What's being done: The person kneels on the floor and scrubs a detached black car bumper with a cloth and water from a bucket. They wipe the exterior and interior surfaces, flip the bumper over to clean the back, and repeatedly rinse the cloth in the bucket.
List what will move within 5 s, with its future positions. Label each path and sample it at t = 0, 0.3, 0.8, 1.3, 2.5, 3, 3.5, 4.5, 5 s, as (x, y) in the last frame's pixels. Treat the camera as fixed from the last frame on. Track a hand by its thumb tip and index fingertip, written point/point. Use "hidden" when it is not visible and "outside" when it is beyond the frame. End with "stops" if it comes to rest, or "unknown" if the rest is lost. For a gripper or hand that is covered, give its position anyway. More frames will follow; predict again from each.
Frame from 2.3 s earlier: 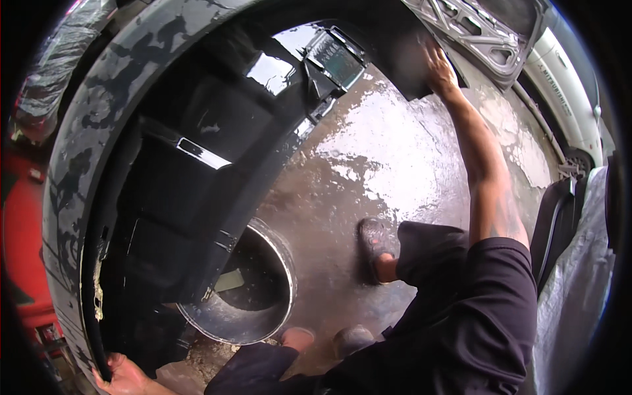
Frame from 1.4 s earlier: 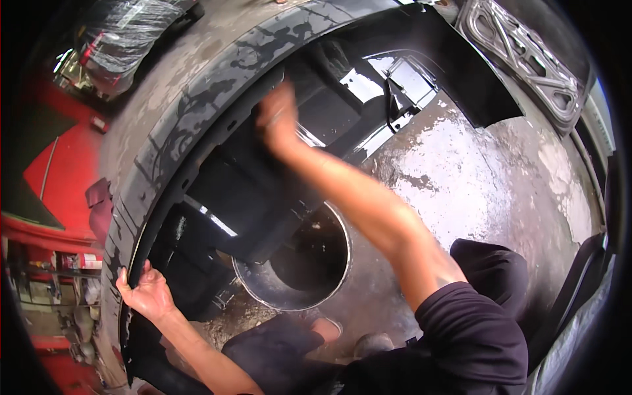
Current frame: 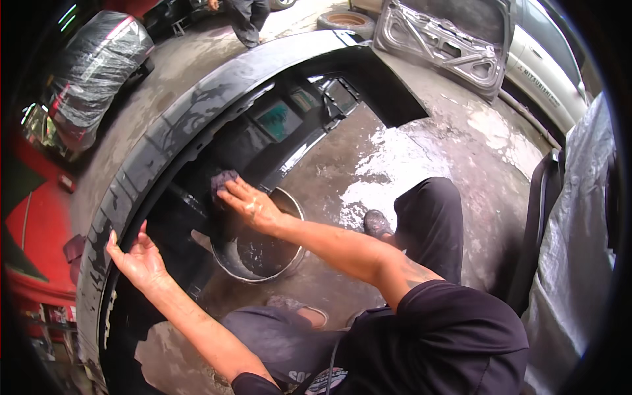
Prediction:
black car bumper: (212, 158) (199, 185) (211, 168) (214, 180) (202, 209) (193, 175) (207, 173) (199, 177) (214, 173)
purple-grey cloth: (223, 184) (228, 169) (238, 187) (238, 187) (254, 270) (262, 255) (268, 245) (115, 249) (197, 188)
left hand: (112, 234)/(115, 223) (117, 224)/(125, 212) (133, 184)/(141, 181) (144, 176)/(156, 177) (273, 258)/(273, 247) (263, 242)/(264, 237) (273, 255)/(279, 249) (125, 239)/(113, 245) (242, 188)/(233, 175)
right hand: (238, 208)/(222, 191) (239, 185)/(224, 169) (257, 149)/(244, 146) (230, 123)/(223, 109) (214, 121)/(203, 110) (245, 104)/(226, 95) (251, 109)/(240, 97) (271, 111)/(253, 99) (267, 113)/(253, 99)

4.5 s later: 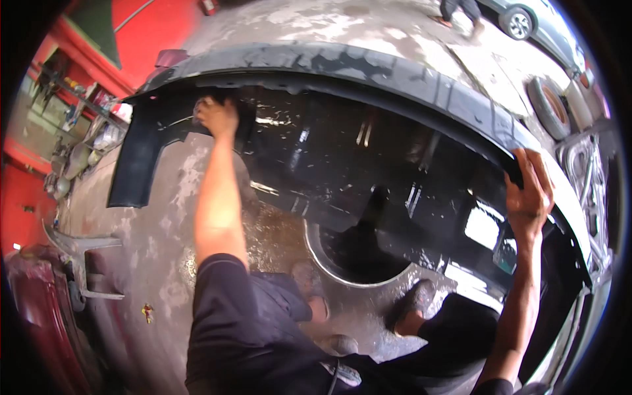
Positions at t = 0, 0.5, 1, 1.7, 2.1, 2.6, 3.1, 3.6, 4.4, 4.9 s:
black car bumper: (385, 138) (401, 148) (402, 162) (401, 161) (412, 159) (419, 160) (432, 172) (438, 177) (452, 193) (453, 189)
purple-grey cloth: (209, 105) (382, 156) (244, 145) (299, 196) (280, 187) (369, 251) (388, 216) (366, 222) (430, 252) (469, 269)
left hand: (228, 101)/(210, 96) (400, 178)/(405, 159) (260, 147)/(251, 136) (302, 200)/(299, 186) (286, 195)/(287, 180) (354, 243)/(362, 238) (366, 217)/(376, 211) (336, 212)/(345, 205) (395, 249)/(405, 245) (436, 271)/(447, 265)
right hand: (510, 171)/(515, 148) (502, 164)/(511, 143) (515, 165)/(523, 146) (523, 170)/(530, 152) (519, 175)/(528, 156) (535, 180)/(544, 162) (534, 181)/(540, 162) (535, 188)/(541, 168) (529, 182)/(531, 175) (530, 181)/(534, 171)

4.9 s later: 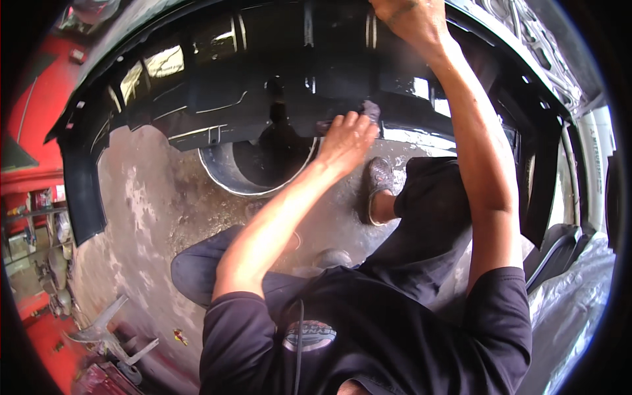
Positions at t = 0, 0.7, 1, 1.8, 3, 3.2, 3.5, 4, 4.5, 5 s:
black car bumper: (276, 49) (266, 49) (270, 48) (298, 51) (306, 59) (297, 54) (308, 48) (332, 50) (329, 34) (281, 24)
purple-grey cloth: (363, 115) (356, 111) (354, 120) (297, 160) (79, 129) (109, 110) (116, 104) (103, 209) (127, 155) (196, 40)
left hand: (356, 141)/(364, 130) (354, 135)/(363, 127) (348, 136)/(354, 130) (288, 166)/(300, 158) (92, 124)/(80, 130) (109, 120)/(100, 115) (118, 120)/(114, 106) (107, 212)/(101, 203) (124, 160)/(118, 151) (148, 22)/(168, 13)
right hand: outside outside outside (404, 2)/outside (492, 68)/(488, 47) (478, 54)/(472, 34) (485, 52)/(485, 34) (490, 45)/(484, 25) (459, 16)/outside outside

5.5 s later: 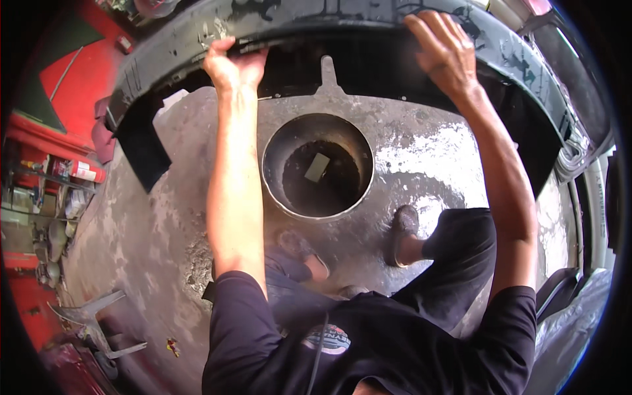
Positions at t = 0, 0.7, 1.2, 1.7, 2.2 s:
black car bumper: (328, 30) (310, 114) (355, 109) (348, 100) (348, 100)
purple-grey cloth: (249, 49) (270, 125) (283, 168) (291, 168) (309, 164)
left hand: (232, 42)/(236, 23) (262, 160)/(266, 137) (258, 157)/(269, 145) (274, 153)/(286, 152) (311, 171)/(308, 162)
right hand: (426, 47)/(411, 19) (393, 162)/(385, 140) (413, 147)/(408, 149) (391, 138)/(387, 134) (341, 191)/(340, 183)

